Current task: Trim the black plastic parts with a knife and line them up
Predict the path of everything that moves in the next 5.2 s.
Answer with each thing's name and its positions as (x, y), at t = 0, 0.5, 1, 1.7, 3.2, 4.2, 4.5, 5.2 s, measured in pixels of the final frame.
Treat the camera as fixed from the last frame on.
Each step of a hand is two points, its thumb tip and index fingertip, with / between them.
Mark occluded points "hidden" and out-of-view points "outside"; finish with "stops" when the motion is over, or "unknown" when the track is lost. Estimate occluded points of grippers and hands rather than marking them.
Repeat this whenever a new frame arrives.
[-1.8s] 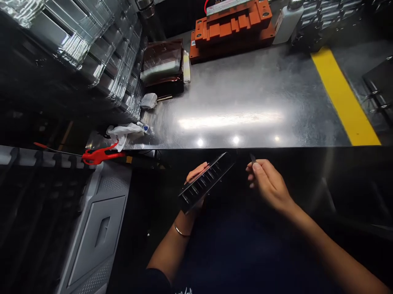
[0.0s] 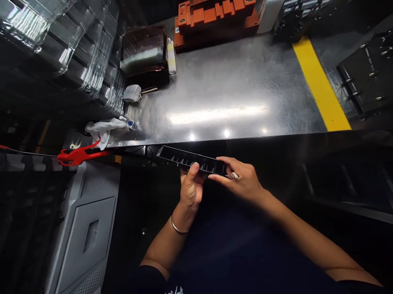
black scalloped plastic part: (192, 163) (184, 169) (190, 169) (200, 169) (212, 199) (222, 176) (224, 182) (222, 178)
slim trimming knife: (233, 175) (223, 172) (233, 174) (238, 180) (246, 163) (268, 166) (271, 170) (271, 177)
left hand: (196, 164)/(193, 153) (201, 167)/(180, 158) unknown
right hand: (214, 174)/(217, 159) (218, 174)/(217, 175) (232, 176)/(229, 174) (233, 181)/(229, 178) (244, 164)/(237, 163) (242, 177)/(248, 169) (245, 189)/(259, 182) (249, 190)/(260, 187)

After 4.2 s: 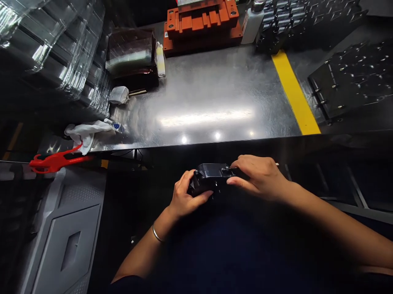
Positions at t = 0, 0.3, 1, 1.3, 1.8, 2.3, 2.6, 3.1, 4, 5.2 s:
black scalloped plastic part: (211, 178) (212, 184) (211, 181) (212, 188) (214, 195) (213, 197) (211, 196) (210, 193) (201, 179) (204, 183)
slim trimming knife: (252, 167) (254, 172) (255, 178) (254, 178) (246, 181) (249, 180) (247, 180) (247, 190) (230, 173) (237, 202)
left hand: (209, 192)/(200, 172) (209, 196)/(205, 177) (208, 193)/(204, 174) (203, 194)/(204, 177) (202, 202)/(214, 190) (206, 199)/(212, 185) (206, 197)/(212, 188) (208, 195)/(211, 179) (199, 176)/(203, 175) (204, 195)/(207, 183)
right hand: (228, 179)/(235, 171) (231, 191)/(245, 183) (235, 191)/(245, 188) (240, 179)/(243, 186) (240, 185)/(243, 191) (237, 214)/(243, 190) (234, 208)/(238, 188) (235, 208)/(241, 194) (228, 171)/(219, 166) (235, 227)/(236, 210)

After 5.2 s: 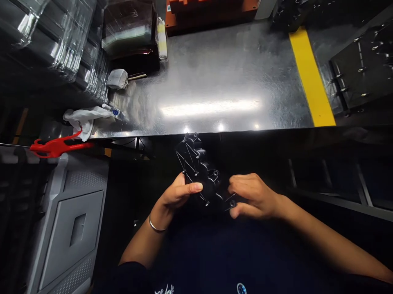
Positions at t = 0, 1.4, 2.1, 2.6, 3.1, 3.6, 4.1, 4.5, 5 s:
black scalloped plastic part: (204, 173) (212, 191) (194, 162) (204, 168) (199, 165) (207, 173) (207, 173) (209, 178) (216, 183)
slim trimming knife: (237, 193) (260, 165) (254, 162) (249, 160) (258, 158) (247, 182) (241, 164) (256, 159) (261, 169)
left hand: (203, 185)/(207, 174) (208, 181)/(217, 199) (199, 160)/(199, 161) (206, 165)/(207, 166) (203, 168)/(203, 171) (210, 181)/(214, 180) (204, 171)/(208, 170) (203, 176)/(208, 173) (211, 181)/(216, 180)
right hand: (233, 217)/(235, 201) (242, 182)/(230, 158) (224, 164)/(215, 159) (229, 161)/(225, 162) (244, 155)/(249, 158) (230, 196)/(243, 188) (236, 167)/(235, 170) (233, 169)/(241, 172) (246, 184)/(267, 187)

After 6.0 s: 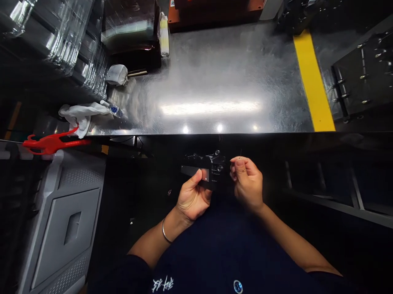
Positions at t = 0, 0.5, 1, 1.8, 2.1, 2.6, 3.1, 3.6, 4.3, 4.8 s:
black scalloped plastic part: (204, 170) (202, 172) (201, 174) (185, 167) (182, 169) (192, 170) (185, 167) (202, 169) (203, 170) (204, 172)
slim trimming knife: (239, 170) (240, 173) (244, 173) (233, 177) (230, 178) (247, 158) (247, 179) (259, 174) (260, 175) (257, 179)
left hand: (201, 173)/(201, 169) (203, 174)/(203, 177) (207, 177)/(206, 183) (203, 180)/(203, 186) (202, 182)/(203, 192) (207, 177)/(209, 182) (208, 178)/(208, 182) (212, 179)/(212, 177) (213, 180)/(215, 177) (216, 182)/(216, 180)
right hand: (235, 162)/(227, 164) (233, 175)/(225, 174) (233, 175)/(226, 174) (230, 177)/(223, 179) (225, 179)/(221, 186) (240, 162)/(239, 156) (229, 176)/(229, 181) (231, 186)/(241, 187) (232, 186)/(243, 188) (235, 193)/(244, 196)

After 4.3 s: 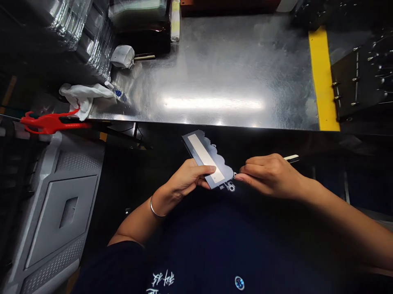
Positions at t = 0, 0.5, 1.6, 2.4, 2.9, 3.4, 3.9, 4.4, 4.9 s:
black scalloped plastic part: (209, 160) (210, 162) (215, 187) (215, 184) (219, 185) (219, 185) (221, 192) (219, 183) (218, 178)
slim trimming knife: (266, 167) (263, 171) (251, 171) (236, 170) (239, 176) (242, 176) (248, 189) (242, 183) (240, 180)
left hand: (219, 169)/(220, 167) (221, 172)/(220, 171) (221, 169)/(218, 176) (220, 166)/(214, 173) (223, 167)/(215, 175) (223, 166)/(214, 175) (228, 172)/(219, 179) (223, 164)/(215, 172) (217, 156)/(211, 166)
right hand: (237, 177)/(248, 180) (239, 184)/(248, 187) (234, 170)/(226, 170) (233, 172)/(233, 182) (236, 176)/(237, 186) (241, 177)/(237, 186) (252, 191)/(252, 205) (231, 192)/(247, 189) (233, 191)/(244, 193)

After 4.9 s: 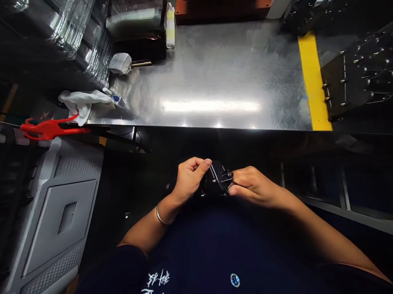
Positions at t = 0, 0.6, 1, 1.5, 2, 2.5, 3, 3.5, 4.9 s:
black scalloped plastic part: (214, 180) (203, 176) (208, 176) (216, 178) (217, 161) (213, 88) (159, 73) (155, 73) (155, 73)
slim trimming knife: (235, 181) (245, 168) (235, 173) (238, 178) (239, 172) (227, 145) outside (239, 139) (254, 105)
black scalloped plastic part: (336, 88) (336, 88) (336, 88) (336, 88) (336, 88) (336, 88) (352, 82) (212, 127) (213, 145)
left hand: (212, 158)/(207, 168) (207, 149)/(204, 164) (207, 151)/(205, 164) (212, 156)/(208, 164) (211, 134)/(209, 148) (219, 116)/(214, 93) (167, 92)/(145, 80) (218, 126)/(207, 115) (201, 142)/(196, 129)
right hand: (228, 192)/(239, 194) (228, 164)/(227, 166) (229, 173)/(228, 181) (238, 186)/(241, 199) (232, 181)/(246, 185) (217, 124)/(212, 113) outside (238, 140)/(235, 135) (222, 106)/(229, 111)

